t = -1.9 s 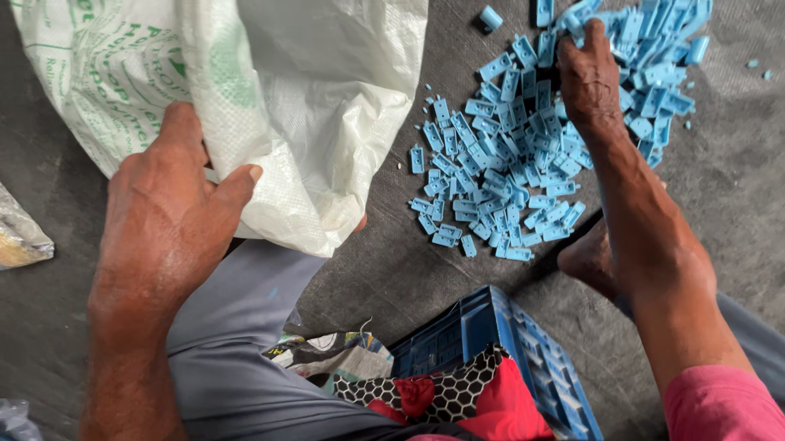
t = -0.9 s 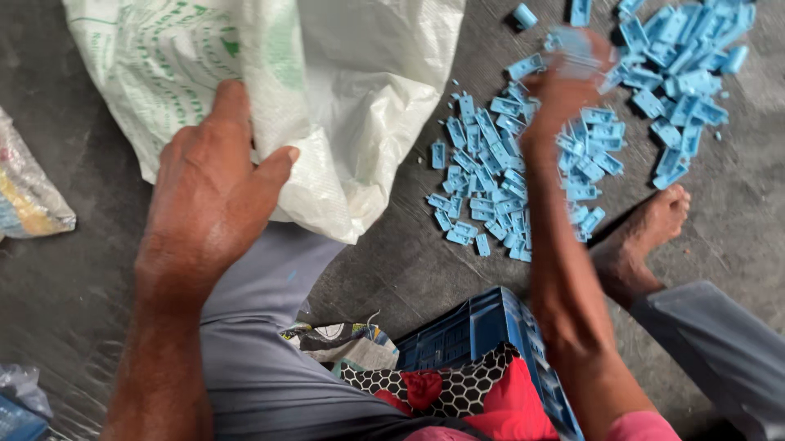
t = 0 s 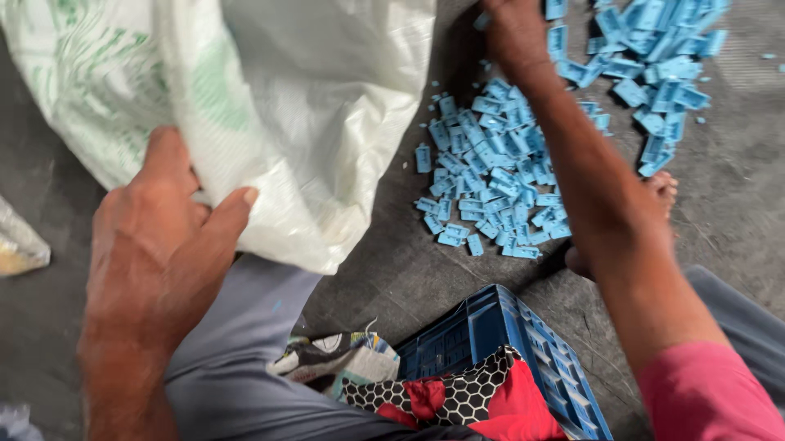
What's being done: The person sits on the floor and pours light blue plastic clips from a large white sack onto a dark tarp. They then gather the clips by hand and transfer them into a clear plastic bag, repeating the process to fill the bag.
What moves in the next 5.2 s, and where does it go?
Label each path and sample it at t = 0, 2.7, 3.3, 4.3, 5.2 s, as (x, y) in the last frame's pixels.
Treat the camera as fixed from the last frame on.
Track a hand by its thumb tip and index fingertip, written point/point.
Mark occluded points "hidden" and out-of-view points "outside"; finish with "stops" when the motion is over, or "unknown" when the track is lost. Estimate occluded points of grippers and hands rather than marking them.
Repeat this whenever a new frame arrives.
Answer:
white woven sack with green print: (233, 104) (286, 78) (287, 88) (283, 100) (274, 68)
left hand: (248, 196)/(203, 172) (278, 201)/(227, 167) (277, 203)/(221, 173) (268, 207)/(215, 182) (273, 190)/(216, 160)
right hand: (499, 15)/outside (589, 101)/(588, 87) (546, 137)/(576, 99) (617, 148)/(620, 117) (669, 15)/outside

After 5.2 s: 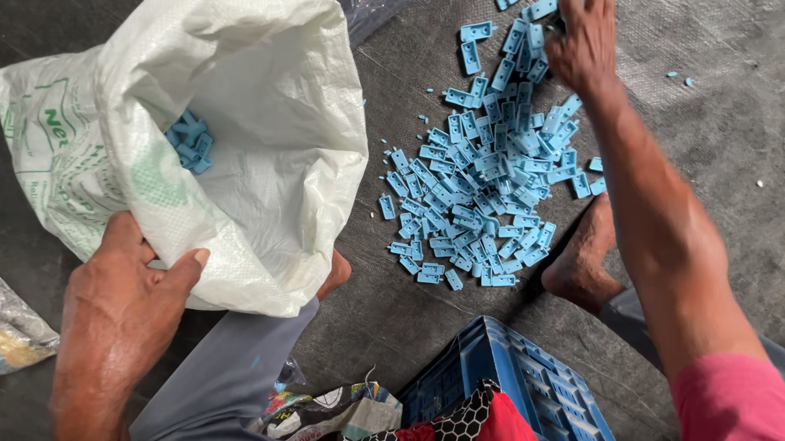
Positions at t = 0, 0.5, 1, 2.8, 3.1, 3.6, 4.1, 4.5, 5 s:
white woven sack with green print: (196, 153) (205, 173) (204, 198) hidden (231, 251) (250, 255) (236, 267) (216, 249) (217, 222)
pile of light blue plastic clips: (488, 172) (487, 179) hidden (517, 205) (516, 215) (514, 213) (499, 229) (512, 216) (498, 215)
left hand: (204, 257)/(153, 237) (197, 267)/(144, 252) (180, 270)/(132, 256) unknown
right hand: (566, 48)/(567, 19) (534, 93)/(514, 83) unknown

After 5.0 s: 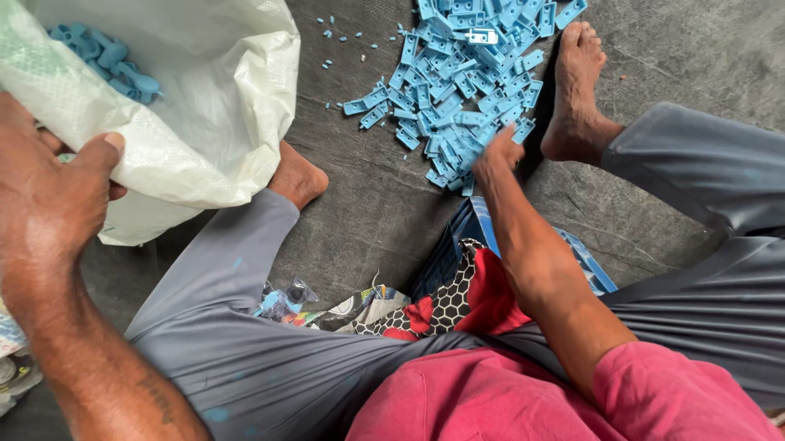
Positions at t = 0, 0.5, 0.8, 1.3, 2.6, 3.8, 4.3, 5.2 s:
white woven sack with green print: (153, 104) (163, 119) (125, 123) outside (89, 122) stops
pile of light blue plastic clips: (466, 76) (452, 76) (449, 75) (477, 17) outside (527, 275) stops
clear plastic bag: hidden hidden hidden outside outside (577, 90) (562, 108) (207, 252)
left hand: (113, 139)/(57, 107) (110, 143)/(57, 122) (70, 169)/(19, 157) outside outside (277, 89)/(247, 43) (407, 120)/(385, 51) outside
right hand: (508, 112)/(502, 125) (504, 136)/(506, 138) (475, 125)/(467, 129) (499, 112)/(497, 121) (499, 10)/(492, 11) outside (498, 106)/(450, 49) (436, 233)/(404, 201)

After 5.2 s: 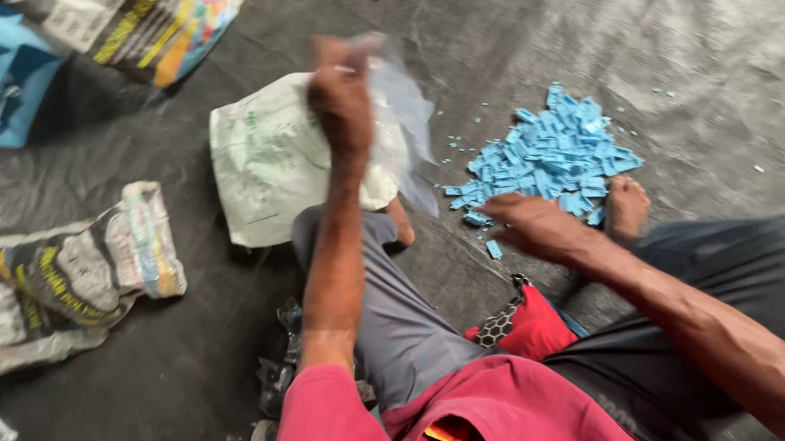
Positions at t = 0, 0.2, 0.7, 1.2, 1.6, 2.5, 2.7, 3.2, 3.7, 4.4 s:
clear plastic bag: (399, 123) (446, 143) (498, 153) (570, 121) (542, 111) (451, 125) (454, 121) (499, 113) (526, 136) (654, 129)
left hand: (363, 43)/(360, 61) (439, 74)/(418, 95) (445, 125)/(436, 122) (416, 90)/(415, 91) (373, 49)/(383, 53) (354, 53)/(356, 53) (337, 53)/(337, 52) (346, 56)/(351, 59) (490, 114)/(489, 110) (470, 125)/(472, 122)
right hand: (494, 235)/(477, 204) (509, 181)/(518, 151) (591, 92)/(585, 95) (766, 48)/(762, 53) (728, 76)/(717, 79) (587, 150)/(586, 147) (587, 140)/(594, 138) (657, 91)/(666, 88) (524, 139)/(524, 123) outside

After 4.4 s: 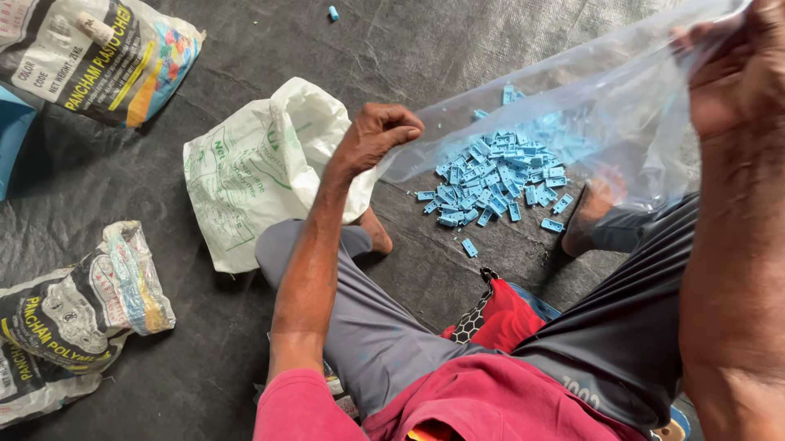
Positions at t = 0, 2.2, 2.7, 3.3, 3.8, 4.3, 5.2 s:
clear plastic bag: (577, 116) (509, 88) (495, 116) (515, 109) (482, 77) (430, 96) (420, 91)
left hand: (416, 132)/(418, 129) (350, 101)/(350, 107) (354, 100)/(340, 110) (323, 95)/(331, 94) (280, 85)/(286, 95) (244, 78)/(254, 87) (212, 95)/(223, 96)

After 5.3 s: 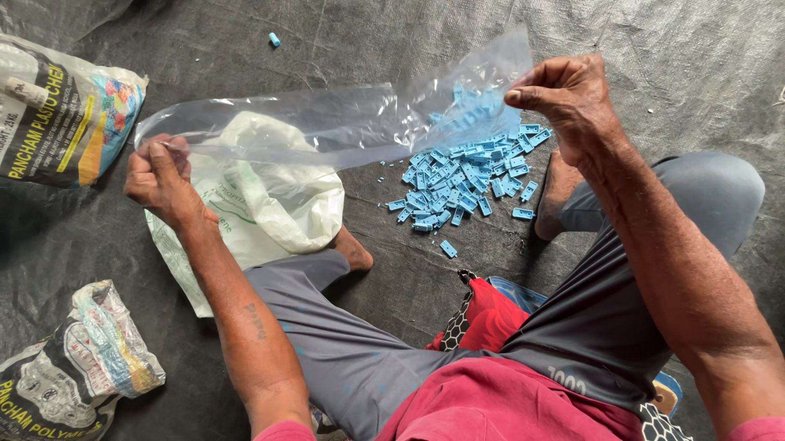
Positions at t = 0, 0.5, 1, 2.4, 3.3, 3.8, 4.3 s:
clear plastic bag: (350, 120) (332, 110) (428, 173) (454, 190) (415, 178) (425, 175) (421, 141)
left hand: (151, 144)/(166, 143) (185, 129)/(183, 111) (389, 168)/(380, 159) (462, 176)/(460, 143) (432, 158)/(416, 157) (404, 130)/(397, 122) (366, 130)/(375, 137)
right hand: (510, 91)/(517, 92) (526, 55)/(538, 15) (454, 108)/(452, 108) (538, 166)/(531, 169) (470, 172)/(450, 139) (452, 173)/(462, 169) (456, 131)/(472, 137)

